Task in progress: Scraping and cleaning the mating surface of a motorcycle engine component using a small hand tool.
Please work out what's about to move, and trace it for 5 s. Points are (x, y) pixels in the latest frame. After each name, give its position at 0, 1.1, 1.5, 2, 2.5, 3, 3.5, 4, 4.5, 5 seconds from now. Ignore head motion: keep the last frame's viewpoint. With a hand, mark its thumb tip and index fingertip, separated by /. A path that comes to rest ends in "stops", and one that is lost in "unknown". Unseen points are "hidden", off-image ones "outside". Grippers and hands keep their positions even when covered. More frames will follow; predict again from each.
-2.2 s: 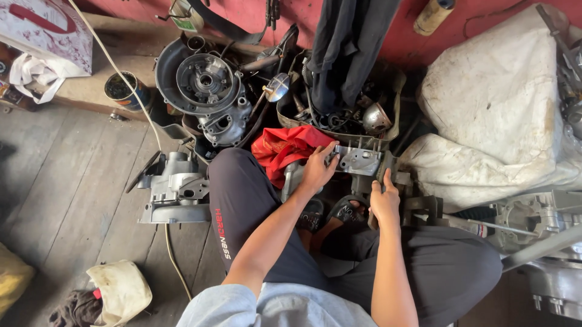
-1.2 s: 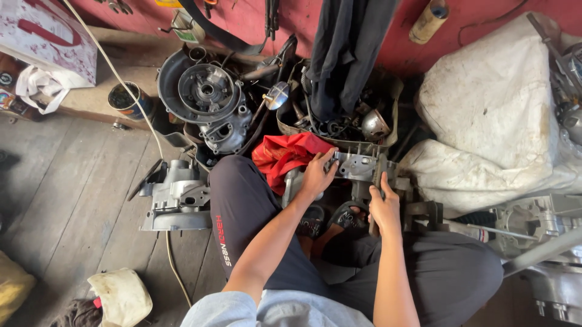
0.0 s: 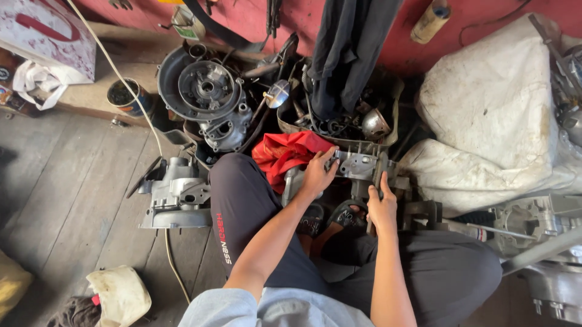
flat metal hand file: (376, 193) (370, 195) (378, 194) (366, 195) (377, 194) (370, 186) (375, 178) stops
right hand: (374, 188)/(385, 178) (366, 189)/(381, 176) (375, 188)/(389, 180) (362, 189)/(378, 176) (373, 187)/(387, 179) (367, 182)/(379, 170) (371, 172)/(387, 163) (375, 170)/(391, 165) (377, 176)/(394, 171) (376, 171)/(395, 168)

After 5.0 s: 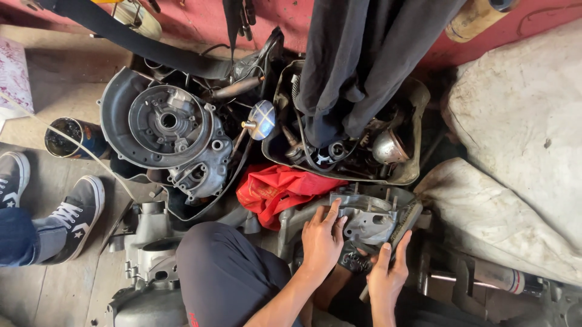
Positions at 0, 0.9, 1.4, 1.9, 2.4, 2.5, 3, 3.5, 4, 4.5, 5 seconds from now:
flat metal hand file: (391, 249) (380, 266) (387, 269) (370, 289) (381, 273) (378, 274) (367, 286) (378, 278) (381, 269) (380, 272) (382, 259)
left hand: (342, 218)/(338, 200) (342, 216)/(337, 200) (337, 219)/(337, 205) (336, 229)/(337, 214) (332, 231)/(333, 215) (332, 231)/(334, 216) (333, 227)/(334, 212) stops
right hand: (388, 243)/(413, 232) (376, 263)/(391, 246) (380, 263)/(396, 246) (365, 285)/(385, 265) (376, 268)/(395, 253) (372, 270)/(390, 255) (363, 285)/(385, 265) (371, 274)/(393, 255) (375, 267)/(397, 251) (371, 267)/(398, 249) (376, 259)/(399, 242)

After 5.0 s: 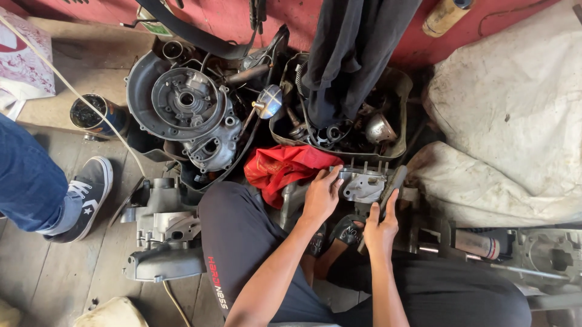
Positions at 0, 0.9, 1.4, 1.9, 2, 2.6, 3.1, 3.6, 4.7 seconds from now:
flat metal hand file: (382, 208) (384, 206) (384, 206) (384, 206) (384, 206) (384, 206) (378, 222) (383, 209) (382, 212)
right hand: (377, 206)/(396, 193) (379, 204)/(398, 191) (379, 204)/(398, 190) (379, 204)/(398, 190) (379, 203)/(398, 189) (377, 203)/(397, 189) (369, 220)/(392, 203) (377, 205)/(397, 190) (375, 207)/(394, 192)

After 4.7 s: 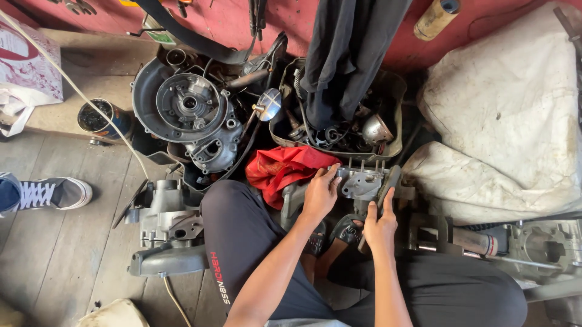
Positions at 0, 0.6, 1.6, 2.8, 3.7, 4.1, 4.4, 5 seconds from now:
left hand: (339, 178)/(339, 165) (338, 179)/(338, 165) (339, 178)/(339, 165) (338, 178)/(338, 165) (338, 177)/(338, 164) (361, 39)/(352, 14) (376, 49)/(369, 19) (379, 80)/(375, 39)

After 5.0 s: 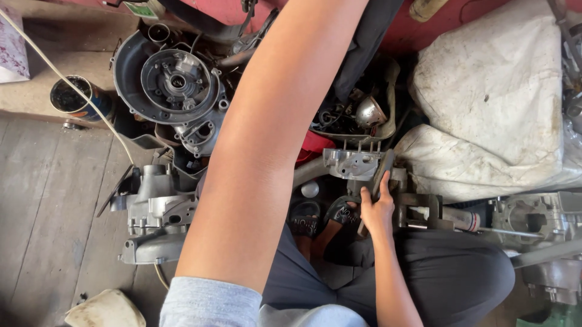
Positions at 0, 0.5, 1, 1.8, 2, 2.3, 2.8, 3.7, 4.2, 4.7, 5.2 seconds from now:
flat metal hand file: (376, 192) (371, 203) (375, 189) (375, 188) (369, 201) (371, 198) (369, 202) (373, 197) (375, 190) (378, 186) (359, 199)
left hand: (385, 57)/(384, 13) (389, 94)/(395, 46) (331, 186)/(337, 145) (330, 182)/(338, 144) (329, 182)/(337, 143) (328, 183)/(337, 144) stops
right hand: (365, 189)/(387, 174) (358, 203)/(385, 181) (367, 193)/(386, 171) (370, 192)/(388, 170) (362, 207)/(382, 183) (363, 201)/(383, 177) (361, 208)/(381, 183) (365, 200)/(382, 178) (368, 193)/(386, 171) (370, 189)/(387, 169) (345, 213)/(359, 183)

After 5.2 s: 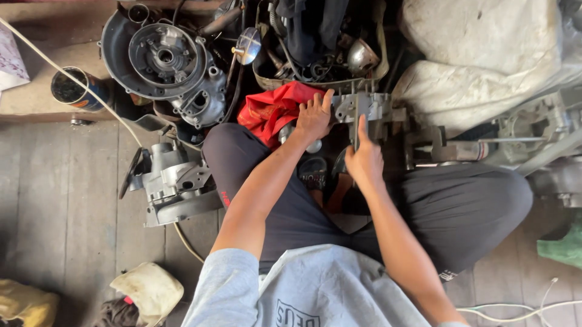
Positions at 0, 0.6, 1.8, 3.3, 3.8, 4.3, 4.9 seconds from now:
flat metal hand file: (361, 132) (360, 124) (358, 120) (355, 132) (358, 127) (357, 120) (358, 117)
left hand: (327, 128)/(330, 88) (333, 120)/(326, 98) (330, 107)/(330, 95) (329, 120)/(333, 101) (329, 118)/(333, 100) (330, 115)/(335, 100) (330, 113)/(335, 102)
right hand: (349, 148)/(359, 116) (351, 143)/(362, 110) (343, 138)/(362, 104) (339, 151)/(359, 113) (344, 149)/(363, 110) (342, 143)/(363, 105) (346, 138)/(365, 97)

